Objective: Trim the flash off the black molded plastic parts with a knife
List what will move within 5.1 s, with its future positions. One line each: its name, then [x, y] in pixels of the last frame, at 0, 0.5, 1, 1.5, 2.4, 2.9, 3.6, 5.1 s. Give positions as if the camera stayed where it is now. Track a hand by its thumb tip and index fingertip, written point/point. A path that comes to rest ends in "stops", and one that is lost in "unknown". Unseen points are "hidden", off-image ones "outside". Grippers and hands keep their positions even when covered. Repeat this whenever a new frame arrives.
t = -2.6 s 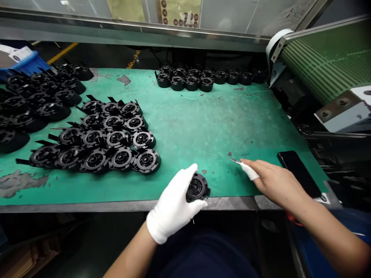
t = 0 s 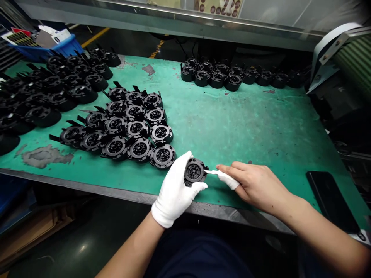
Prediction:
small metal trimming knife: [215, 172] [230, 170] [220, 186] [220, 188] [219, 188] [219, 188] [226, 187] [218, 177]
black round molded plastic part: [195, 172] [202, 179] [207, 184] stops
left hand: [204, 183]/[191, 154] [201, 191]/[208, 160] [226, 199]/[210, 164] [225, 197]/[210, 164] [226, 197]/[210, 164] [226, 199]/[210, 164] [219, 217]/[220, 161] [224, 199]/[206, 164]
right hand: [230, 180]/[216, 170] [251, 183]/[233, 175] [242, 195]/[223, 183] [242, 201]/[226, 187] [241, 203]/[225, 187] [241, 202]/[227, 187] [243, 199]/[230, 190] [237, 188]/[226, 181]

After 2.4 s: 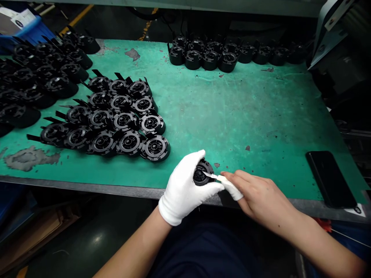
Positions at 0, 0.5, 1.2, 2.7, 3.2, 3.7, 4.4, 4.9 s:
small metal trimming knife: [215, 177] [215, 177] [222, 176] [214, 166] [216, 179] [213, 183] [216, 177] [221, 170]
left hand: [222, 186]/[204, 153] [222, 187]/[204, 153] [215, 206]/[214, 149] [220, 188]/[199, 154] [223, 190]/[199, 153] [223, 190]/[200, 154] stops
right hand: [238, 189]/[222, 176] [238, 188]/[223, 175] [240, 186]/[226, 178] [234, 175]/[222, 169] [233, 191]/[219, 187] [234, 196]/[219, 194] [245, 189]/[235, 190] [235, 174]/[224, 170]

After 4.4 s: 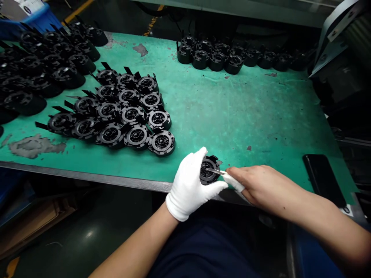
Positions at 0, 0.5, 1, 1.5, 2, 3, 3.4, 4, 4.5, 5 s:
small metal trimming knife: [219, 172] [224, 166] [223, 172] [218, 177] [219, 156] [220, 175] [217, 146] [219, 184] [215, 184] [217, 172]
left hand: [226, 186]/[207, 151] [227, 186]/[207, 151] [226, 186]/[208, 151] [226, 184]/[207, 150] [215, 196]/[186, 162] [224, 180]/[201, 151] [211, 207]/[191, 174] [222, 190]/[203, 153] [225, 188]/[201, 156] [225, 186]/[201, 156]
right hand: [246, 184]/[237, 185] [238, 170]/[227, 166] [244, 182]/[230, 179] [241, 192]/[225, 187] [232, 170]/[217, 158] [236, 193]/[217, 181] [229, 165]/[216, 153] [240, 199]/[222, 183] [235, 201]/[218, 186] [234, 183]/[223, 169]

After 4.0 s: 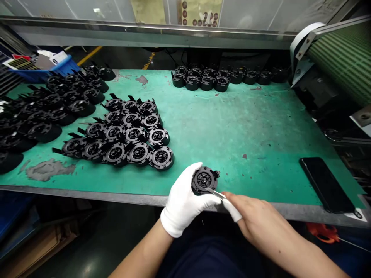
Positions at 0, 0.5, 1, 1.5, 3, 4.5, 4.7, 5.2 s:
small metal trimming knife: [219, 195] [215, 195] [216, 182] [219, 177] [224, 186] [223, 196] [220, 192] [228, 192]
left hand: [220, 200]/[200, 164] [223, 198]/[198, 168] [223, 197]/[198, 168] [222, 195]/[204, 171] [212, 194]/[205, 162] [222, 198]/[203, 166] [223, 199]/[203, 166] [211, 186]/[206, 157]
right hand: [241, 210]/[222, 194] [236, 212]/[218, 197] [233, 192]/[221, 179] [233, 186]/[223, 176] [241, 192]/[228, 184] [242, 209]/[228, 208] [241, 207]/[228, 204] [252, 201]/[235, 199]

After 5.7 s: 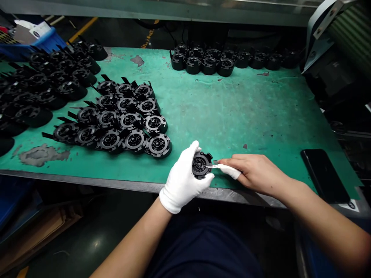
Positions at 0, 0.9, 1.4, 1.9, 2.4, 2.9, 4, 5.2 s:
small metal trimming knife: [215, 166] [211, 161] [220, 172] [216, 174] [213, 172] [210, 191] [251, 165] [239, 158]
black round molded plastic part: [201, 165] [202, 165] [199, 166] [203, 164] [205, 165] [201, 171] [197, 175] [205, 165]
left hand: [210, 173]/[198, 143] [212, 169]/[197, 146] [206, 176]/[201, 145] [207, 177]/[212, 145] [207, 178]/[215, 147] [209, 181]/[194, 154] [190, 185]/[206, 159] [213, 172]/[202, 147]
right hand: [228, 170]/[216, 164] [229, 169]/[218, 159] [233, 180]/[225, 179] [230, 181]/[227, 186] [228, 178]/[227, 183] [218, 207]/[212, 204] [248, 177]/[239, 174] [250, 167]/[240, 157]

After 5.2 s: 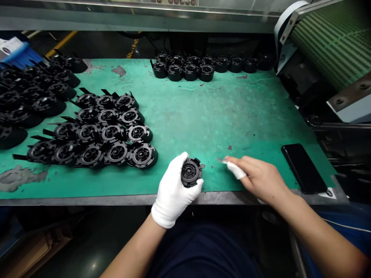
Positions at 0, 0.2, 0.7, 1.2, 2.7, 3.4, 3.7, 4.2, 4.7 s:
small metal trimming knife: [224, 161] [209, 178] [214, 188] hidden [218, 207] [193, 209] stops
black round molded plastic part: [191, 172] [190, 173] [188, 185] [180, 205] [199, 227] [178, 211] [178, 206] [178, 207] [177, 210]
left hand: [199, 179]/[187, 155] [199, 179]/[186, 155] [193, 179]/[182, 155] [184, 204]/[181, 194] [190, 277]/[176, 202] [186, 214]/[184, 202] [186, 211]/[183, 198] [186, 212]/[185, 202] [185, 216]/[190, 215]
right hand: [235, 169]/[225, 160] [224, 184]/[212, 173] [207, 204]/[201, 176] unknown

